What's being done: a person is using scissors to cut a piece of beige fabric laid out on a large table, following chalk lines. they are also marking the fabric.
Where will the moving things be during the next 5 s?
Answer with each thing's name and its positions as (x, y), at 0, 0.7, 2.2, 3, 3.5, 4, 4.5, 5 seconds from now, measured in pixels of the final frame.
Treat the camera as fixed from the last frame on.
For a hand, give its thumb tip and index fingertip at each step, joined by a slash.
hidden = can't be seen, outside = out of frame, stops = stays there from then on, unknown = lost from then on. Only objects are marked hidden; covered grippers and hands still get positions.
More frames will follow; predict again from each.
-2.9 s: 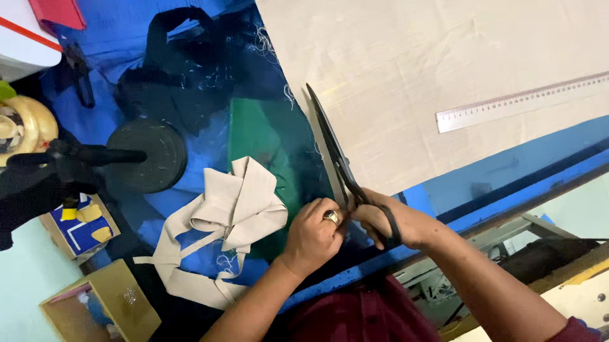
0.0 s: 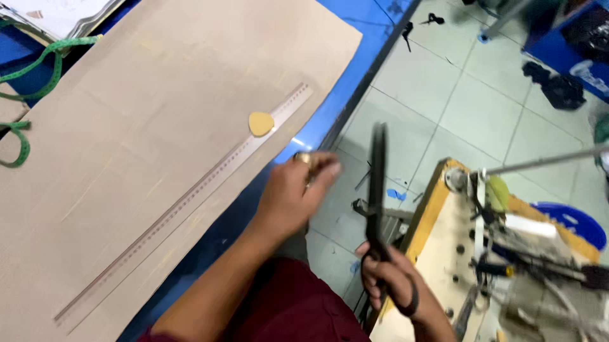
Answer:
large black tailor's scissors: (377, 220) outside outside outside outside outside outside outside
left hand: (336, 171)/(334, 162) (347, 74)/(313, 55) outside outside/(287, 6) outside outside stops
right hand: (366, 260)/(358, 252) (392, 28)/(379, 27) outside outside outside outside outside outside

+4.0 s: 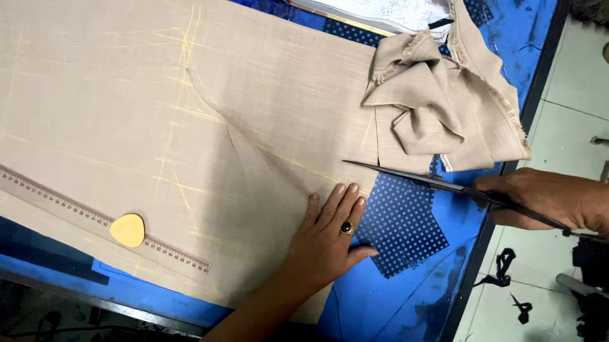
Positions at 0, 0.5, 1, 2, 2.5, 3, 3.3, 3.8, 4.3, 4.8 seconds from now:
large black tailor's scissors: (447, 186) (420, 176) (399, 170) (370, 165) (345, 157) (321, 148) (319, 161) (294, 170) (267, 163) (237, 159)
large chalk-marked beige fabric: (171, 143) (171, 143) (171, 143) (161, 133) (163, 133) (157, 129) (145, 120) (139, 112) (139, 107) (139, 107)
left hand: (378, 253)/(363, 200) (378, 256)/(363, 200) (375, 254)/(362, 198) (293, 191)/(260, 166) (279, 189)/(257, 172) (271, 190)/(248, 167) (232, 157)/(206, 137) (214, 152)/(203, 125) (209, 144)/(211, 114) (189, 119)/(195, 90)
right hand: (487, 215)/(486, 210) (461, 212)/(445, 193) (424, 211)/(419, 185) (401, 200)/(406, 203) (366, 193)/(379, 189) (332, 190)/(364, 196) (335, 203)/(344, 205) (293, 207)/(302, 215) (255, 209)/(269, 217) (211, 203)/(223, 215)

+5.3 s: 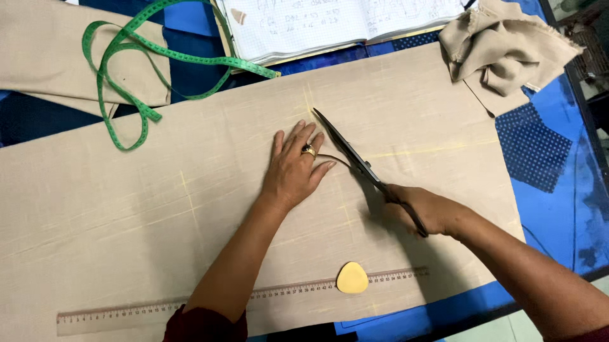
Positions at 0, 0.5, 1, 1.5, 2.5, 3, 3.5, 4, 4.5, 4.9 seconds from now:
large black tailor's scissors: (368, 172) (361, 157) (361, 156) (383, 163) (457, 219) (457, 219) (457, 219) (457, 219) (444, 203) (462, 205)
crumpled beige fabric scrap: (504, 52) (504, 52) (504, 52) (504, 52) (504, 52) (473, 30) (483, 23) (497, 15) stops
large chalk-marked beige fabric: (238, 199) (238, 199) (238, 199) (238, 199) (238, 199) (232, 197) (220, 206) (207, 218) stops
left hand: (333, 164)/(323, 134) (336, 163)/(324, 132) (335, 164)/(322, 133) (334, 160)/(326, 131) (390, 178)/(360, 157) (392, 176)/(363, 150) (389, 176)/(362, 152) (367, 210)/(346, 194) (313, 320)/(305, 310) (257, 334)/(249, 320)
right hand: (390, 208)/(388, 212) (378, 196)/(381, 202) (387, 192)/(386, 197) (412, 201)/(408, 196) (537, 188)/(523, 159) (498, 45)/(494, 35) unknown

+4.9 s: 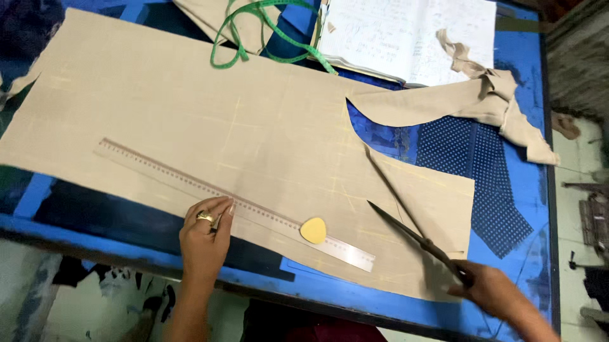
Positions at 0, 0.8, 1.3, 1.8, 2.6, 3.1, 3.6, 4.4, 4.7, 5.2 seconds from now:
large black tailor's scissors: (426, 245) (429, 156) (401, 112) (393, 107) (404, 109) (376, 113) (375, 109) (353, 107) (331, 109) (313, 107)
left hand: (233, 211)/(233, 201) (359, 150)/(341, 123) (362, 140)/(342, 114) (364, 139)/(341, 112) stops
right hand: (445, 290)/(446, 270) (448, 172)/(458, 179) (430, 117)/(423, 118) (427, 106)/(405, 107) (439, 110)/(424, 113) (404, 116)/(386, 111) (403, 109)/(399, 108) (376, 111)/(374, 109) (355, 114)/(348, 115) (332, 116)/(338, 116)

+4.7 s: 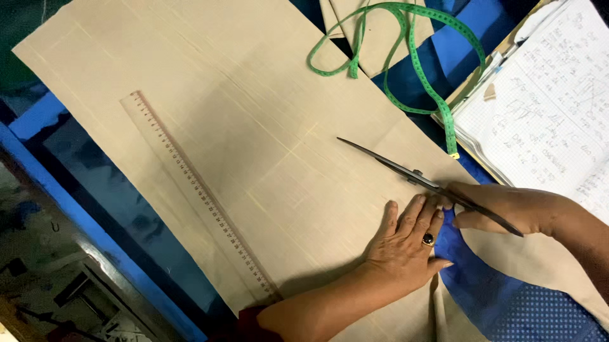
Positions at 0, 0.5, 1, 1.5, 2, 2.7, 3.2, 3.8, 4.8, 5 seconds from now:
large black tailor's scissors: (425, 182) (406, 175) (396, 168) (375, 154) (371, 162) (364, 162) (343, 143) (342, 136) (288, 98) (286, 96)
left hand: (449, 264)/(441, 209) (451, 263)/(437, 210) (451, 262)/(438, 210) (453, 267)/(439, 220) (235, 123)/(230, 102) (246, 133)/(234, 80) (243, 131)/(232, 77) (242, 130)/(231, 76) (238, 127)/(225, 71) (212, 95)/(204, 55)
right hand: (456, 221)/(444, 210) (427, 214)/(435, 218) (414, 202)/(428, 206) (410, 192)/(410, 192) (387, 207)/(388, 193) (380, 194)/(387, 192) (364, 177)/(365, 172) (359, 165)/(364, 168) (299, 128)/(304, 127) (301, 125)/(307, 128)

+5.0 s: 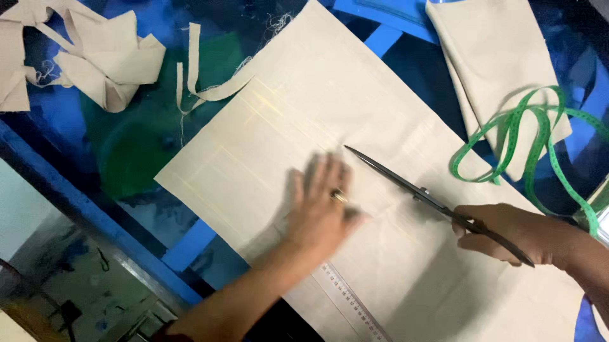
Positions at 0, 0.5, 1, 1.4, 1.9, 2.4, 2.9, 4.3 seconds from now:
large black tailor's scissors: (430, 200) (406, 183) (383, 166) (362, 155) (340, 143) (325, 136) (320, 128) outside
left hand: (368, 212)/(350, 166) (320, 164)/(290, 118) (320, 163)/(289, 116) (319, 163)/(289, 115) (289, 132)/(258, 89) stops
right hand: (461, 240)/(464, 241) (435, 220)/(442, 224) (412, 201)/(415, 202) (384, 190)/(394, 191) (365, 181)/(373, 183) (337, 169)/(358, 188) (328, 158)/(354, 177) outside

